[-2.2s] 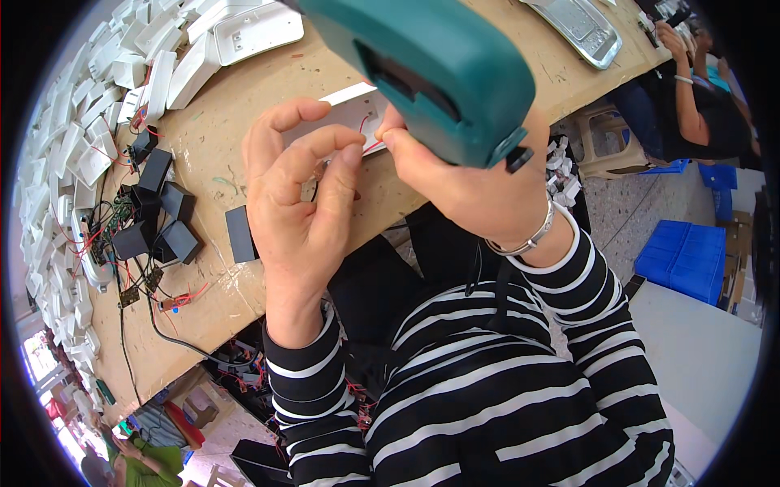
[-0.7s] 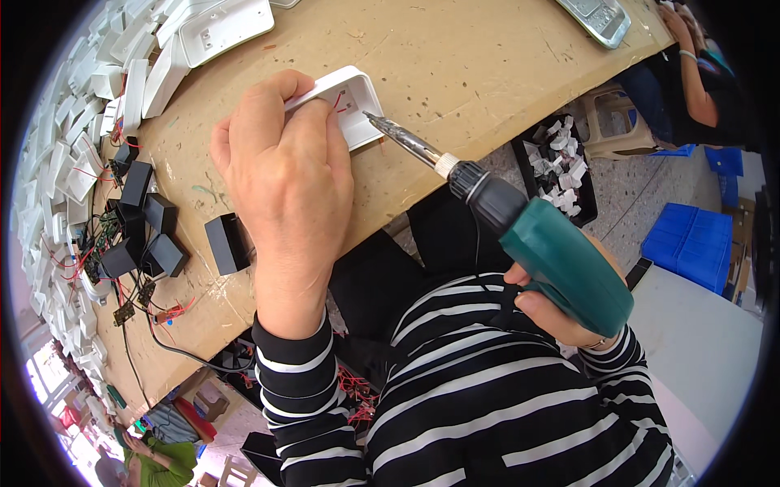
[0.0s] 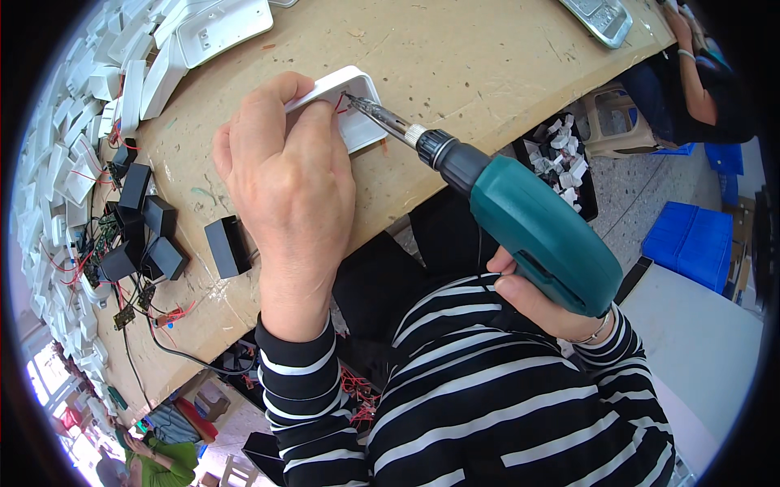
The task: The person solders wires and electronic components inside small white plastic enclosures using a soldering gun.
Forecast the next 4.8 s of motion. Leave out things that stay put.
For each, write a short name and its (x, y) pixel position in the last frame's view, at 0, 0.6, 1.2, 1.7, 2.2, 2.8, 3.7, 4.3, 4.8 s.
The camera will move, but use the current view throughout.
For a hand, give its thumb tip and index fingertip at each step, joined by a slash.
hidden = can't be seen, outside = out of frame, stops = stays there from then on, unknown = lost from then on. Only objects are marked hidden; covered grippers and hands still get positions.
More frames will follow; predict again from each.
green soldering gun: (526, 222) (521, 216) (519, 213) (518, 216) (523, 220) (527, 223) (524, 228) (587, 230) (634, 200)
right hand: (496, 290)/(509, 212) (491, 285)/(501, 205) (493, 283)/(505, 201) (490, 285)/(502, 203) (486, 288)/(502, 207) (486, 292)/(507, 209) (483, 299)/(502, 219) (523, 311)/(535, 213) (604, 253)/(608, 165)

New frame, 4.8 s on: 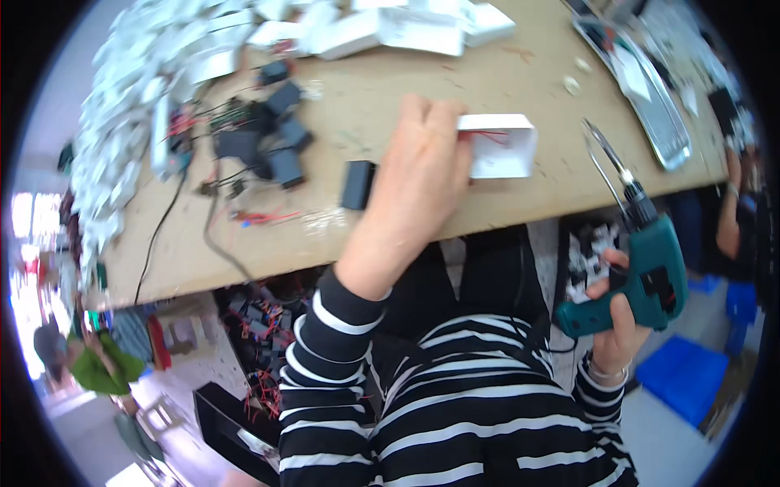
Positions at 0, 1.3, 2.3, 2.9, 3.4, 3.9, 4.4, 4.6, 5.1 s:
green soldering gun: (646, 268) (646, 226) (647, 230) (643, 229) (634, 221) (637, 219) (587, 192) (578, 181) (592, 174)
white plastic enclosure: (350, 35) (350, 35) (422, 138) stops
black module with red wires: hidden hidden hidden hidden (200, 102) (206, 167) (359, 211) (365, 208) (370, 212)
left hand: (458, 138)/(458, 106) (336, 298)/(337, 258) (449, 191)/(448, 159) (170, 139)/(167, 123) (132, 69)/(140, 64) (116, 89)/(119, 67) (467, 203)/(472, 187) (470, 199)/(475, 189) (481, 198)/(486, 192)
right hand: (618, 298)/(634, 243) (617, 260)/(630, 197) (623, 255)/(635, 205) (618, 259)/(631, 206) (608, 252)/(619, 200) (613, 254)/(619, 198) (590, 225)/(548, 173) (580, 213)/(538, 169) (568, 217)/(550, 165)

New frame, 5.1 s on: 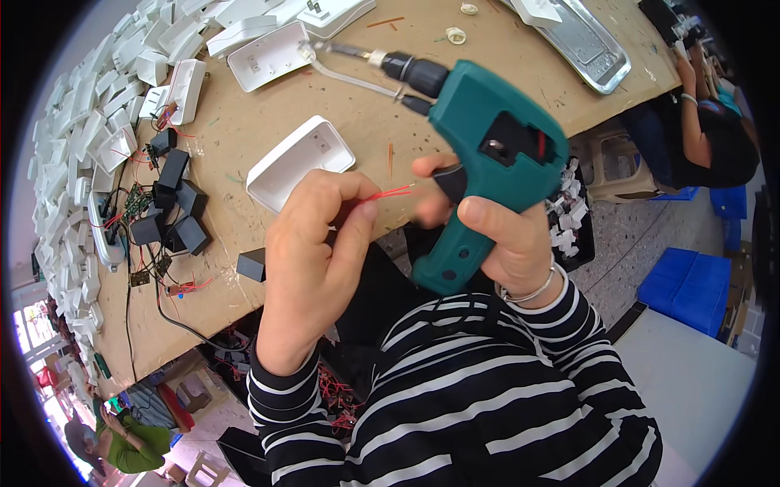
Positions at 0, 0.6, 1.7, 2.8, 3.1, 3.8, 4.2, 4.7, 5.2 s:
green soldering gun: (491, 136) (495, 149) (438, 131) (544, 169) (561, 233) (500, 252) (487, 238) (476, 222) (476, 219)
black module with red wires: (252, 264) (249, 267) (179, 279) (216, 285) (217, 283) (222, 282) (219, 274) stops
left hand: (365, 207)/(367, 199) (379, 234)/(373, 234) (163, 263)/(157, 254) (306, 184)/(302, 172) (298, 182)/(292, 172) (299, 166)/(297, 160) stops
right hand: (465, 202)/(440, 140) (434, 224)/(435, 188) (418, 184)/(402, 121) (487, 244)/(489, 150) (509, 295)/(517, 207) (466, 318)/(471, 241) (455, 306)/(460, 223) (446, 294)/(450, 221) (450, 294)/(448, 245)

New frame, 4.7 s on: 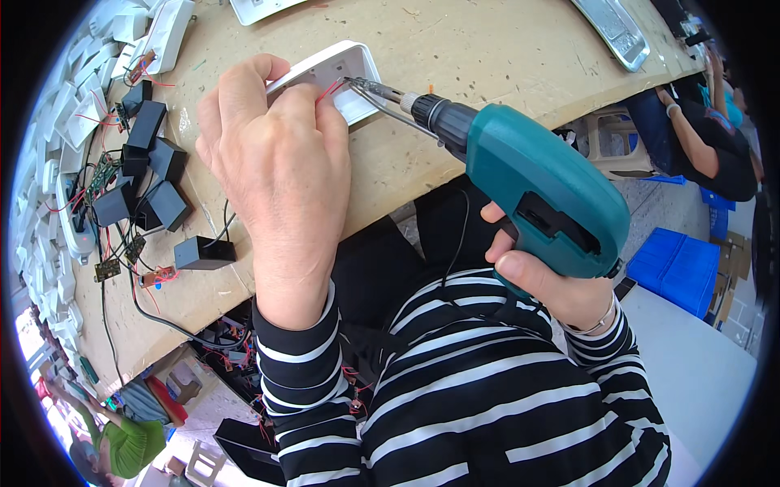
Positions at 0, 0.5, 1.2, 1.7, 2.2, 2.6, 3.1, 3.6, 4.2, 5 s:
green soldering gun: (536, 185) (533, 182) (535, 184) (532, 186) (535, 188) (546, 195) (582, 210) (553, 214) (559, 206) (594, 201)
right hand: (499, 268)/(504, 181) (500, 267)/(500, 209) (501, 274)/(506, 189) (498, 273)/(505, 191) (500, 272)/(504, 189) (505, 279)/(510, 198) (521, 305)/(536, 196) (512, 285)/(530, 195) (517, 281)/(538, 190) (541, 277)/(555, 185)

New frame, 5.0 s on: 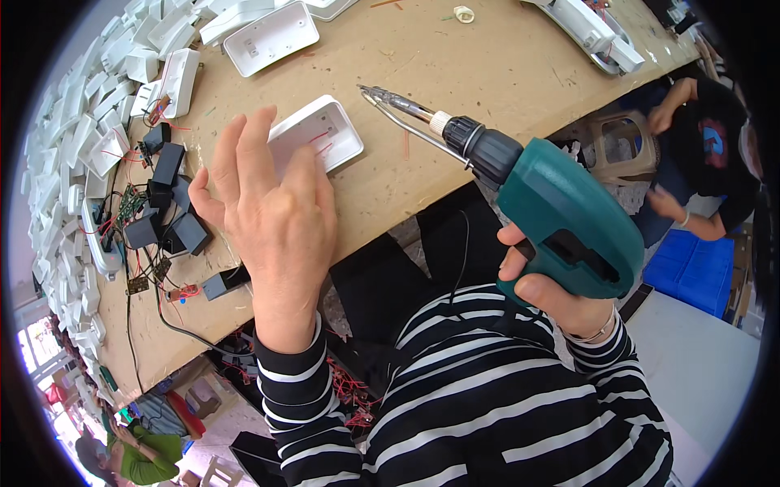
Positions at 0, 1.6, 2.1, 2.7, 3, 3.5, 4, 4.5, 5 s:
green soldering gun: (561, 213) (427, 105) (590, 178) (525, 203) (509, 189) (498, 186) (495, 190) (502, 192) (495, 192)
white plastic enclosure: (311, 140) (319, 138) (322, 132) stops
left hand: (312, 163)/(306, 159) (320, 154)/(318, 148) (310, 139)/(310, 139) stops
right hand: (514, 288)/(521, 202) (409, 138)/(388, 103) (556, 250)/(540, 153) (496, 267)/(502, 189) (483, 259)/(486, 184) (480, 255)/(482, 177) stops

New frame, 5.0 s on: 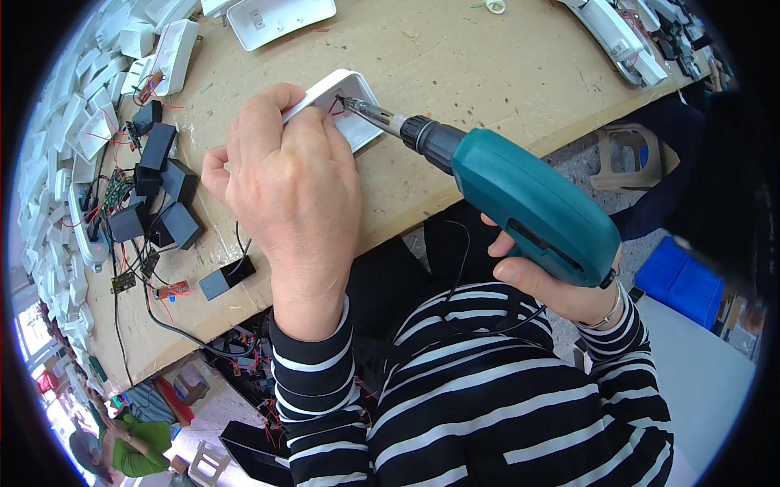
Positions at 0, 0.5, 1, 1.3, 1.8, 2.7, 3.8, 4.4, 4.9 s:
green soldering gun: (522, 198) (527, 200) (565, 229) (588, 226) (603, 212) (625, 131) (632, 164) (618, 145) (631, 163)
white plastic enclosure: (333, 114) (333, 113) (333, 113) (334, 114) (328, 126) (241, 452) hidden hidden hidden
black module with red wires: (226, 277) (227, 276) (227, 276) (228, 277) (219, 283) (280, 455) hidden hidden hidden
white plastic enclosure: (282, 16) (282, 16) (282, 16) (282, 16) (282, 16) (282, 16) (282, 16) (293, 10) (287, 41)
right hand: (496, 267)/(506, 183) (497, 266)/(510, 185) (520, 293)/(533, 217) (537, 301)/(542, 207) (561, 272)/(568, 177) (609, 176)/(574, 105) (617, 207)/(606, 132) (604, 188)/(581, 127) (620, 202)/(600, 139)

